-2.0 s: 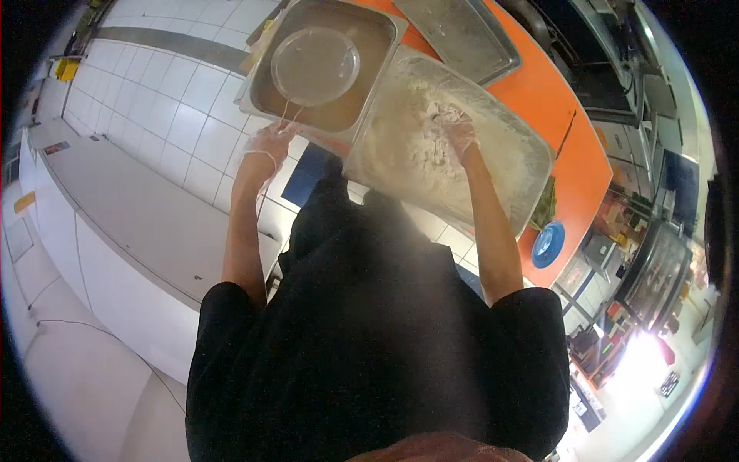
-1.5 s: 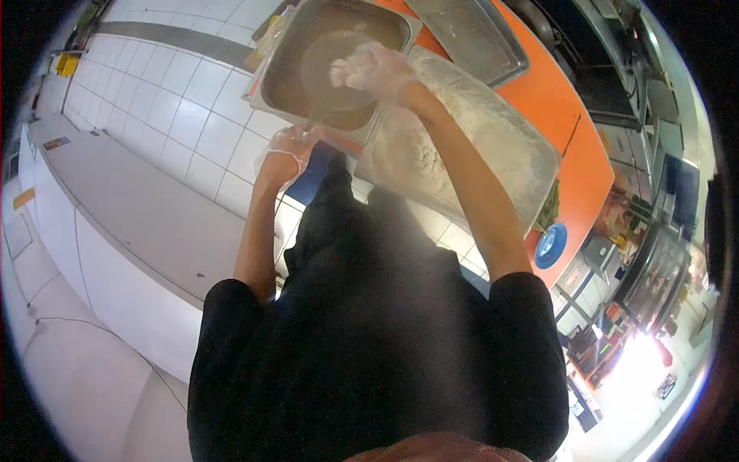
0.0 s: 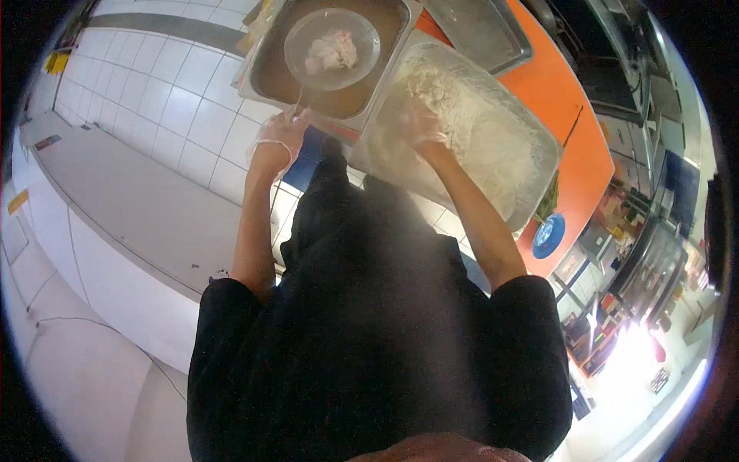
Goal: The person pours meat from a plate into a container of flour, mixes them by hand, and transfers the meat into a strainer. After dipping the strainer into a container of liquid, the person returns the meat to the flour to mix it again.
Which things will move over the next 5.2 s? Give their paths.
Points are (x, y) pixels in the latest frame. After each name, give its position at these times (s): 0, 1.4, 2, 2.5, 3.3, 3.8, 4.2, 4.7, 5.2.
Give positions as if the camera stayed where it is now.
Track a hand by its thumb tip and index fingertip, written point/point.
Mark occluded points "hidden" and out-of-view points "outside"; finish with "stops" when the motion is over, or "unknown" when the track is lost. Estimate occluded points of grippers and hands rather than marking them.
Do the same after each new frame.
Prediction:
wire mesh strainer: (328, 55) (342, 35) (346, 37) (341, 39) (333, 59) (438, 101) (411, 80) (319, 50) (322, 50)
floured meat pieces: (331, 52) (345, 23) (352, 24) (348, 26) (350, 48) (467, 142) (452, 140) (442, 133) (445, 131)
left hand: (305, 114)/(304, 111) (313, 74)/(304, 76) (315, 75)/(310, 70) (304, 80)/(298, 77) (318, 121)/(302, 122) (407, 131)/(380, 133) (378, 129)/(360, 125) (303, 97)/(284, 107) (292, 85)/(279, 70)
right hand: (392, 121)/(398, 103) (438, 108)/(439, 90) (432, 130)/(434, 113) (442, 137)/(443, 121) (488, 166)/(491, 151) (495, 176)/(500, 162) (473, 149)/(478, 134) (407, 121)/(419, 101) (421, 131)/(437, 107)

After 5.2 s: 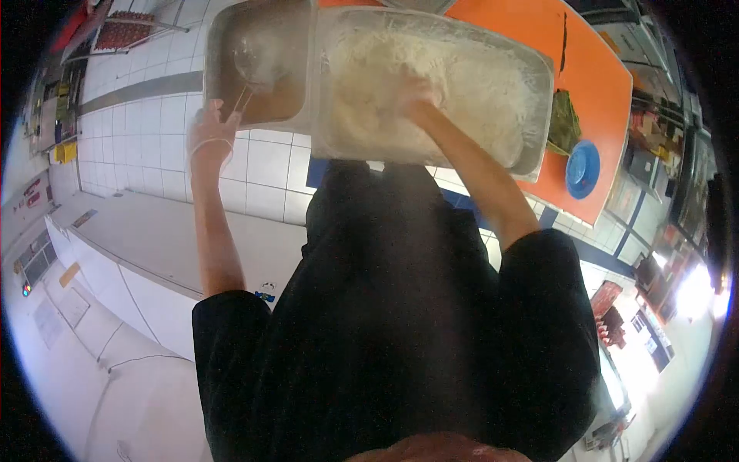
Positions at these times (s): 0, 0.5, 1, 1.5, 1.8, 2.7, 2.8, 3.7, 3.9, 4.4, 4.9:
wire mesh strainer: (257, 67) (237, 96) stops
floured meat pieces: (413, 88) (399, 97) (403, 77) (402, 68) (397, 76) (397, 67) (399, 78) (391, 60) (397, 58) (391, 72) (403, 102)
left hand: (232, 110)/(219, 103) (366, 116)/(361, 95) (376, 108)/(366, 96) (384, 68)/(369, 62) (392, 72)/(390, 51) (376, 81)/(369, 64) (373, 84)/(366, 68) (370, 69)/(363, 63) (375, 79)/(370, 76) (380, 53)/(374, 49) (382, 87)/(373, 73)
right hand: (388, 97)/(396, 68) (423, 118)/(437, 89) (406, 97)/(419, 81) (405, 76)/(414, 66) (399, 76)/(407, 62) (411, 80)/(417, 71) (411, 91)/(411, 69) (402, 69)/(423, 51) (404, 63)/(418, 66) (388, 62)/(403, 42) (400, 103)/(407, 93)

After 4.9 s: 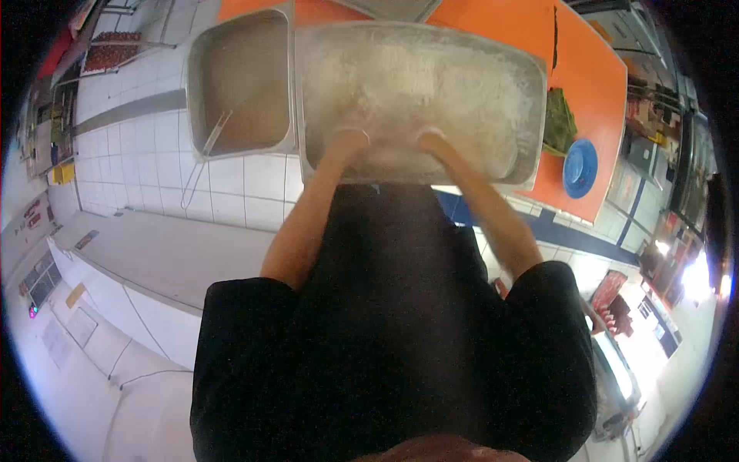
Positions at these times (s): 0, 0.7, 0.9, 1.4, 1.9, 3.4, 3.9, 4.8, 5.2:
floured meat pieces: (390, 115) (377, 85) (372, 100) (380, 110) (389, 87) (390, 111) (387, 111) (384, 111) (369, 112)
left hand: (368, 102)/(358, 87) (364, 93)/(356, 69) (361, 103)/(356, 76) (366, 121)/(361, 107) (366, 109)/(361, 96) (365, 125)/(356, 115) (376, 112)/(366, 105) (356, 118)/(352, 99) (362, 107)/(353, 89)
right hand: (387, 118)/(394, 105) (382, 85)/(386, 68) (374, 107)/(383, 81) (396, 120)/(393, 97) (397, 82)/(410, 90) (393, 122)/(403, 91) (377, 119)/(382, 105) (384, 115)/(387, 90) (371, 123)/(375, 93)

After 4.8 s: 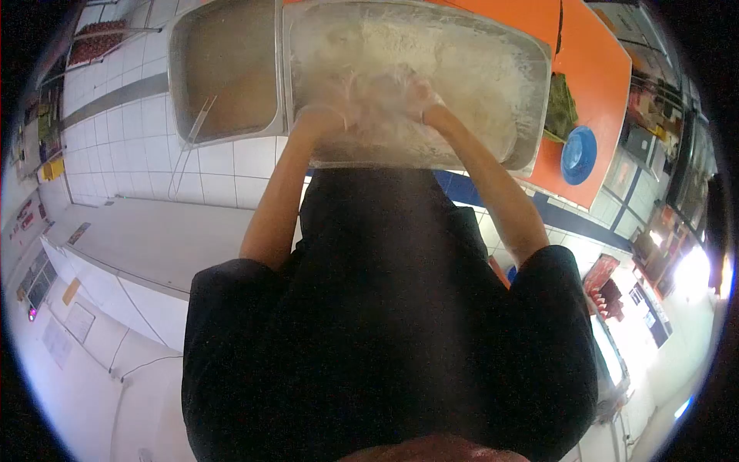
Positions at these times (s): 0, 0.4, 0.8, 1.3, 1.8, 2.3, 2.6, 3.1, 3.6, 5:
floured meat pieces: (379, 90) (362, 91) (378, 97) (373, 68) (369, 45) (375, 51) (370, 41) (373, 94) (383, 100) (374, 46)
left hand: (348, 97)/(344, 77) (355, 86)/(346, 68) (363, 106)/(356, 96) (351, 93)/(348, 62) (349, 35)/(346, 23) (359, 71)/(347, 55) (365, 40)/(339, 27) (365, 102)/(353, 74) (357, 107)/(348, 93) (363, 60)/(343, 37)
right hand: (379, 95)/(382, 69) (364, 104)/(369, 72) (397, 99)/(410, 75) (387, 73)/(400, 63) (366, 51)/(373, 24) (407, 75)/(388, 60) (362, 41)/(377, 34) (380, 114)/(381, 87) (393, 110)/(399, 83) (394, 52)/(404, 44)

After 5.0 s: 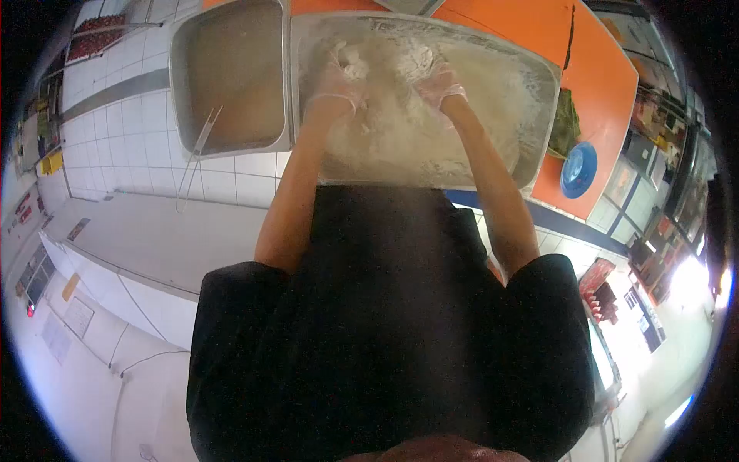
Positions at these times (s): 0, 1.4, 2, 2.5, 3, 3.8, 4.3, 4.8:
floured meat pieces: (383, 61) (392, 126) (383, 95) (384, 69) (376, 83) (383, 103) (353, 98) (343, 104)
left hand: (372, 76)/(352, 50) (358, 125)/(348, 95) (370, 133)/(356, 129) (366, 94)/(359, 93) (368, 100)/(355, 86) (359, 119)/(355, 92) (369, 130)/(367, 105) (424, 117)/(422, 91)
right hand: (404, 70)/(414, 59) (403, 112)/(414, 89) (384, 105)/(389, 74) (397, 86)/(406, 75) (386, 61)/(387, 44) (384, 108)/(394, 93) (411, 106)/(407, 83) (418, 94)/(415, 77)

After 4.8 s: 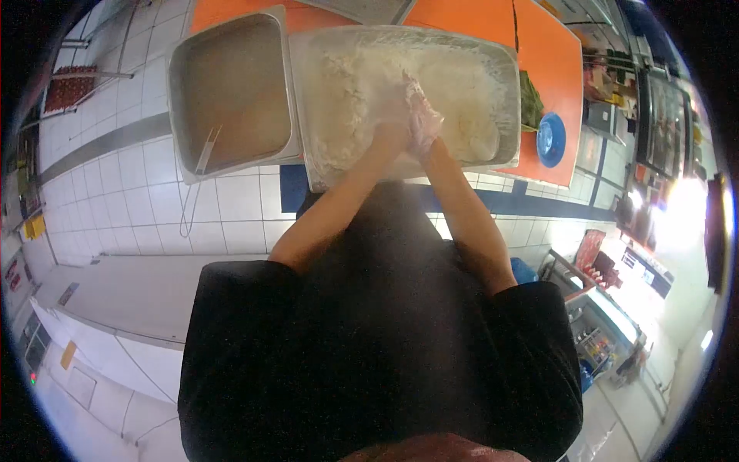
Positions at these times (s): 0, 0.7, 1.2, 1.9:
floured meat pieces: (344, 106) (415, 105) (514, 50) hidden
large metal flour pan: (404, 104) (440, 90) (524, 41) (562, 30)
left hand: (414, 110)/(407, 89) (424, 149)/(412, 133) (539, 99)/(538, 82) (343, 236)/(330, 212)
right hand: (411, 84)/(402, 75) (489, 46)/(490, 44) (527, 9)/(528, 6) (519, 25)/(502, 12)

